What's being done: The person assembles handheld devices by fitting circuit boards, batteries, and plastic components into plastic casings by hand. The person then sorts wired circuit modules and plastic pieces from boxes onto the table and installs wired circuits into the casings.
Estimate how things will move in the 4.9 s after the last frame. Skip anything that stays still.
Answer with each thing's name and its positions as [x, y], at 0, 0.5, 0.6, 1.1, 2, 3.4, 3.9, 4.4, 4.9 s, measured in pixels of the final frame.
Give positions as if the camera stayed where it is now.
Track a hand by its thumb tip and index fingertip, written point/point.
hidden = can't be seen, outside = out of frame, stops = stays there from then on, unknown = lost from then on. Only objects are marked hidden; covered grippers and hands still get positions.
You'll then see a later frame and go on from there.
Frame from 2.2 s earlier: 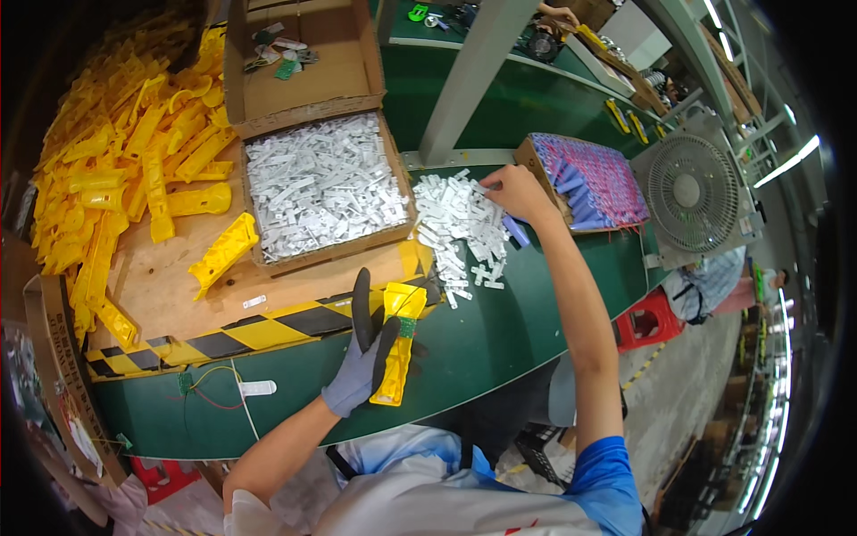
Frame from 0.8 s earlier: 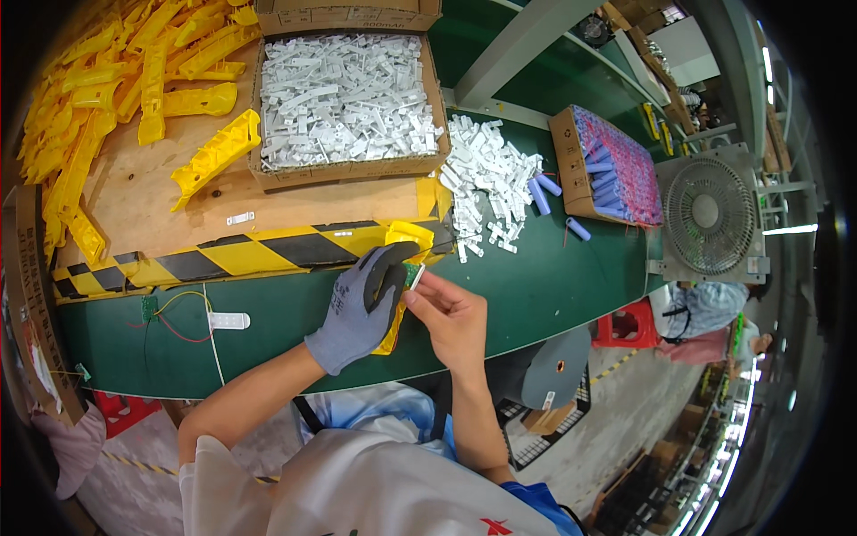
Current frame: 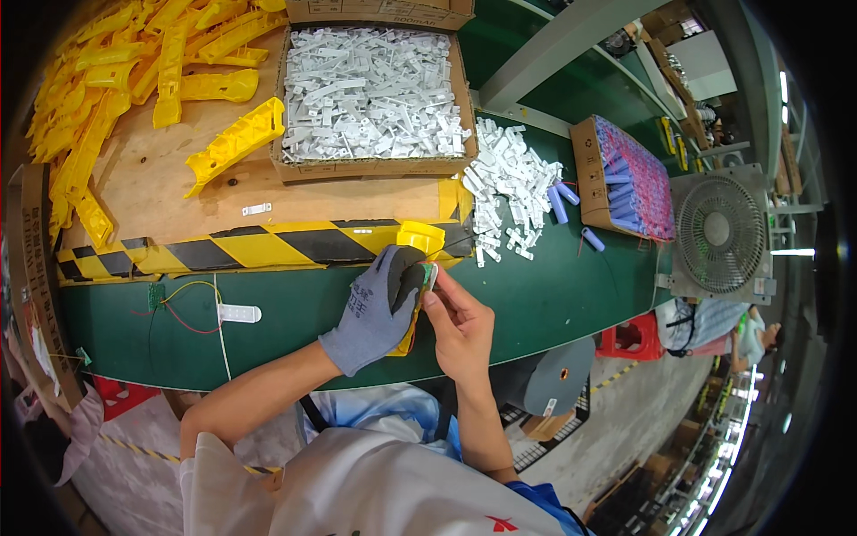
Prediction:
yellow plastic casing: [412, 288] [417, 297] [416, 297] [399, 286] [400, 276] [439, 310] [436, 292] [444, 293] [443, 296]
green circuit board: [426, 276] [430, 287] [429, 288] [410, 273] [405, 253] hidden hidden hidden hidden
small white plastic piece: [433, 277] [436, 286] [435, 287] [420, 275] [422, 255] hidden hidden hidden hidden
purple battery with wires: [557, 205] [557, 205] [557, 205] [557, 205] [557, 205] [557, 205] [557, 205] [550, 197] [453, 295]
left hand: [416, 284]/[412, 262] [420, 289]/[419, 270] [421, 292]/[421, 274] [401, 280]/[402, 259] [391, 246]/[383, 208] [421, 310]/[445, 298] [405, 298]/[415, 286] [415, 295]/[421, 286] [424, 301]/[431, 282]
right hand: [426, 297]/[433, 265] [427, 305]/[436, 272] [425, 308]/[434, 276] [418, 294]/[426, 265] [412, 304]/[436, 255] [436, 334]/[454, 300] [448, 322]/[469, 291] [547, 202]/[553, 198] [459, 307]/[464, 290]

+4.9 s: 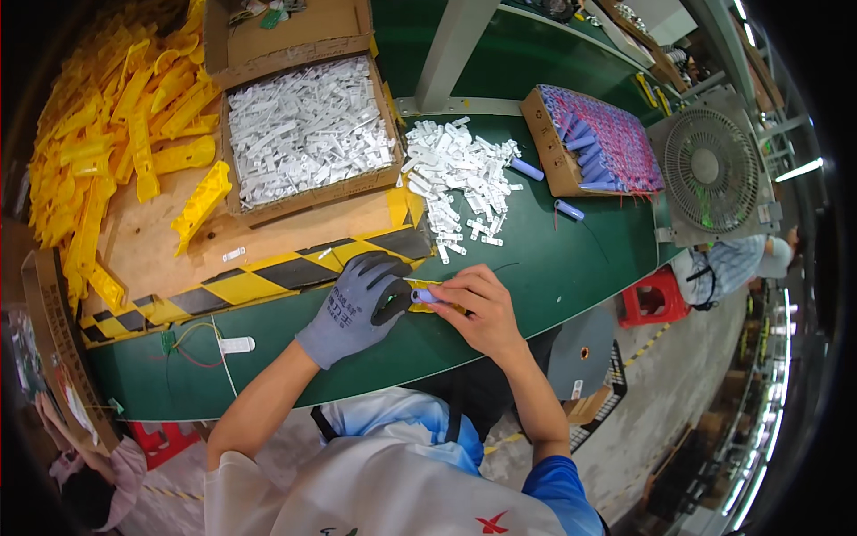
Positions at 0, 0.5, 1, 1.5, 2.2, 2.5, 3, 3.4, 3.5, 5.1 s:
yellow plastic casing: [418, 299] [409, 298] [419, 302] [416, 303] [418, 302] [420, 304] [418, 302] [421, 300] [415, 302] [450, 29]
purple battery with wires: [426, 296] [427, 296] [429, 302] [425, 303] [435, 303] [439, 306] [446, 306] [442, 306] [432, 309] hidden
small white plastic piece: hidden hidden [495, 243] [490, 251] [464, 313] [463, 310] [462, 302] [462, 301] [456, 303] hidden
left hand: [402, 306]/[403, 287] [398, 312]/[399, 282] [403, 316]/[408, 291] [399, 314]/[404, 291] [406, 315]/[408, 292] [405, 318]/[408, 294] [405, 317]/[408, 295] [404, 316]/[406, 292] [399, 317]/[404, 291] [418, 300]/[416, 267]
right hand: [436, 306]/[436, 290] [436, 307]/[435, 294] [507, 252]/[509, 244] [497, 259]/[502, 252] [469, 323]/[471, 310] [472, 314]/[472, 306] [465, 312]/[465, 300] [459, 308]/[458, 291] [457, 313]/[452, 286] [459, 131]/[466, 127]

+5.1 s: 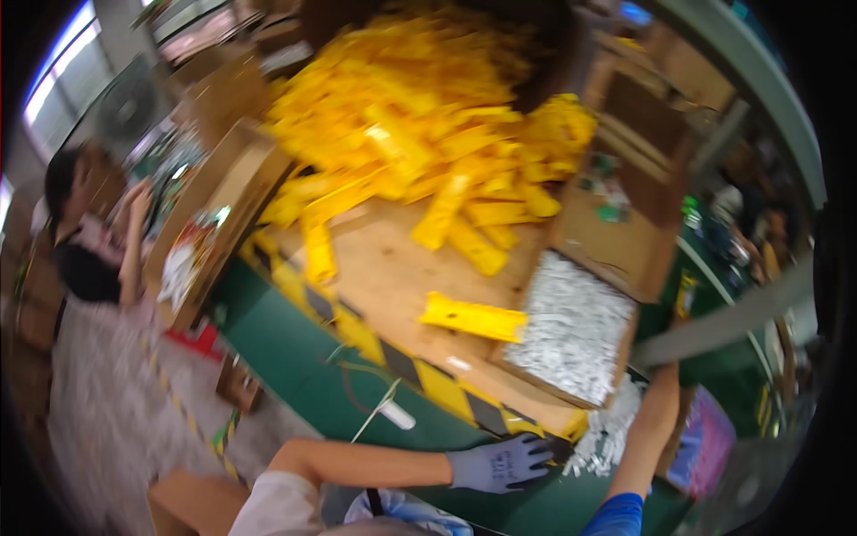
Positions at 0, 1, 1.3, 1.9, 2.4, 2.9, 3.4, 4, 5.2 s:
yellow plastic casing: [686, 295] [703, 329] [709, 341] stops
yellow plastic casing: [473, 319] [473, 319] [457, 292] [550, 452] [543, 458] [522, 461] [530, 445] [546, 467] [535, 460]
green circuit board with wires and white tab: [335, 356] [335, 356] [377, 417] [487, 482] [484, 483] [492, 479] hidden hidden [538, 460]
left hand: [528, 481]/[547, 461] [480, 411]/[486, 386] [440, 309]/[447, 277] [511, 431]/[557, 432] [512, 427]/[550, 433] [493, 429]/[535, 443] [504, 418]/[550, 408] [552, 477]/[561, 438] [532, 461]/[555, 423]
right hand: [635, 379]/[640, 378] [424, 416]/[431, 401] [435, 460]/[444, 452] [545, 462]/[563, 447] [553, 466]/[555, 450] [566, 452]/[531, 441] [561, 450]/[531, 440] [525, 504]/[512, 494] [533, 474]/[537, 469]

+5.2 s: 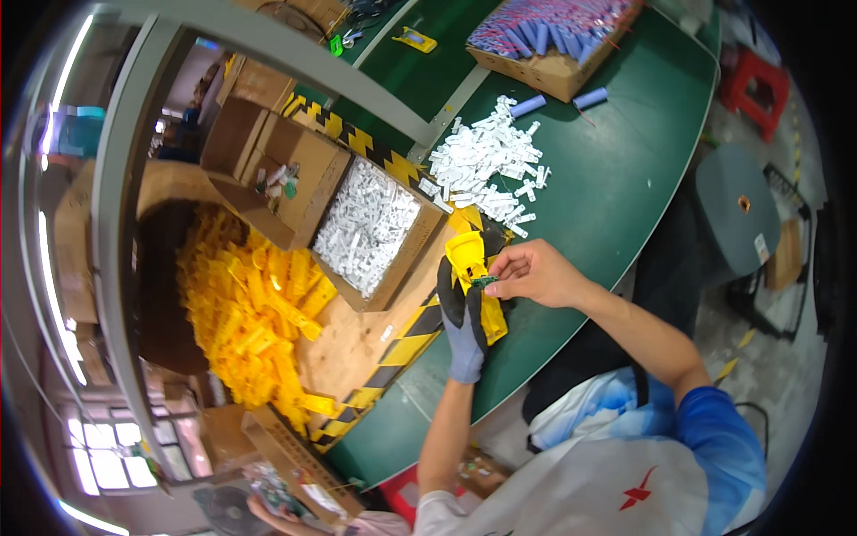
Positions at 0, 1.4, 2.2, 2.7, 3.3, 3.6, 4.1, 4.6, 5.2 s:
yellow plastic casing: [477, 285] [488, 278] [490, 286] [491, 289] [489, 301] [487, 301] [476, 299] [484, 309] [487, 315]
green circuit board with wires and white tab: [482, 280] [500, 265] [486, 272] [481, 276] [483, 289] [484, 291] [454, 304] hidden hidden
purple battery with wires: [528, 106] [528, 106] [528, 106] [528, 106] [528, 106] [528, 109] [530, 115] [552, 253] [497, 263]
left hand: [479, 288]/[449, 257] [500, 297]/[474, 263] [478, 293]/[472, 279] [479, 294]/[475, 281] [477, 293]/[469, 276] [484, 297]/[469, 279] [473, 340]/[444, 327] [486, 330]/[474, 307] [481, 333]/[476, 316]
right hand: [491, 290]/[495, 281] [504, 262]/[500, 253] [490, 272]/[494, 273] [486, 275]/[493, 279] [507, 244]/[508, 246] [537, 110]/[533, 100] [531, 124]/[527, 111] [561, 256]/[556, 242] [515, 272]/[513, 256]

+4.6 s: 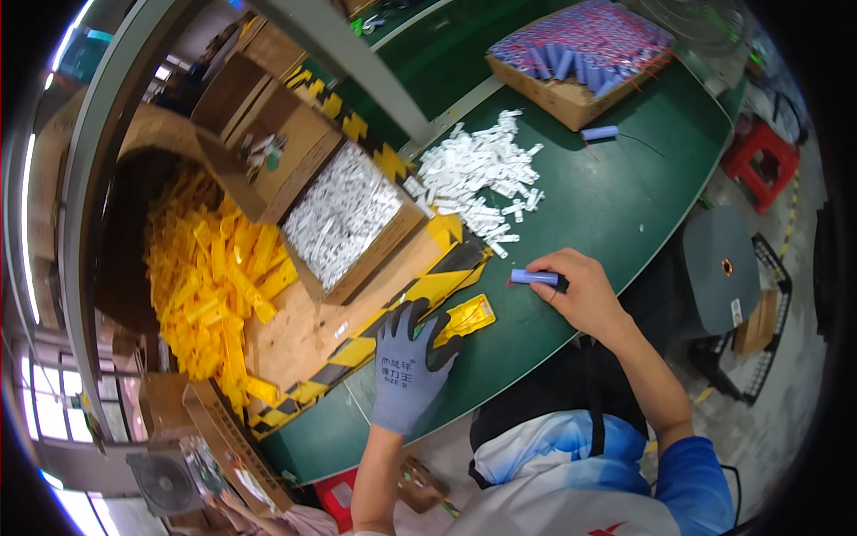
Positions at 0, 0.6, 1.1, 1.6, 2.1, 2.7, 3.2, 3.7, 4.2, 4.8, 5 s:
yellow plastic casing: [453, 323] [454, 330] [458, 328] [460, 344] [453, 342] [455, 345] [449, 342] [455, 349] [455, 351] [451, 344] [463, 346]
purple battery with wires: [534, 277] [475, 278] [544, 240] stops
small white plastic piece: hidden hidden hidden [447, 168] [437, 211] [439, 327] [452, 314] [454, 326] [452, 328] hidden hidden
left hand: [450, 345]/[442, 319] [445, 348]/[442, 329] [453, 349]/[446, 331] [466, 365]/[464, 347] [449, 372]/[408, 342] [461, 353]/[428, 337] [456, 343]/[426, 326] [455, 349]/[430, 334] [456, 351]/[435, 334] [444, 345]/[401, 329] [448, 360]/[413, 325]
right hand: [543, 283]/[541, 267] [492, 290]/[493, 273] [553, 231]/[553, 201] [455, 179]/[452, 169] [449, 221]/[450, 212] [451, 328]/[447, 318] [460, 322]/[455, 312] [464, 337]/[449, 319] [464, 335]/[445, 322] [494, 355]/[470, 315] [506, 343]/[477, 308]

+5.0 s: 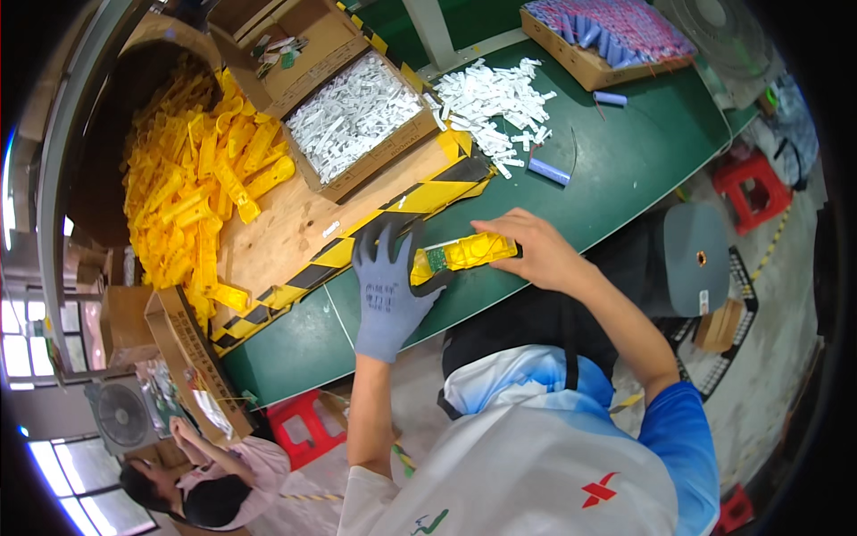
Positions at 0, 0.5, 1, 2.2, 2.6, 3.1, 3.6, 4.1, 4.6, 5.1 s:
yellow plastic casing: [462, 255] [469, 251] [480, 245] stops
small white plastic piece: hidden hidden hidden [536, 138] [524, 143] [535, 157] [538, 200] [529, 237] [523, 238] [508, 233]
left hand: [441, 271]/[414, 227] [437, 284]/[432, 246] [461, 264]/[462, 245] [460, 259]/[451, 236] [465, 262]/[454, 237] [470, 263]/[461, 242] [471, 261]/[463, 243] [473, 266]/[465, 246] [470, 264]/[461, 245] [465, 261]/[457, 238]
right hand: [499, 263]/[478, 223] [499, 262]/[476, 223] [494, 263]/[474, 221] [550, 142]/[548, 133] [531, 147]/[529, 135] [546, 161]/[542, 151] [547, 198]/[542, 190] [530, 228]/[528, 222] [521, 235]/[516, 205] [565, 185]/[564, 169]

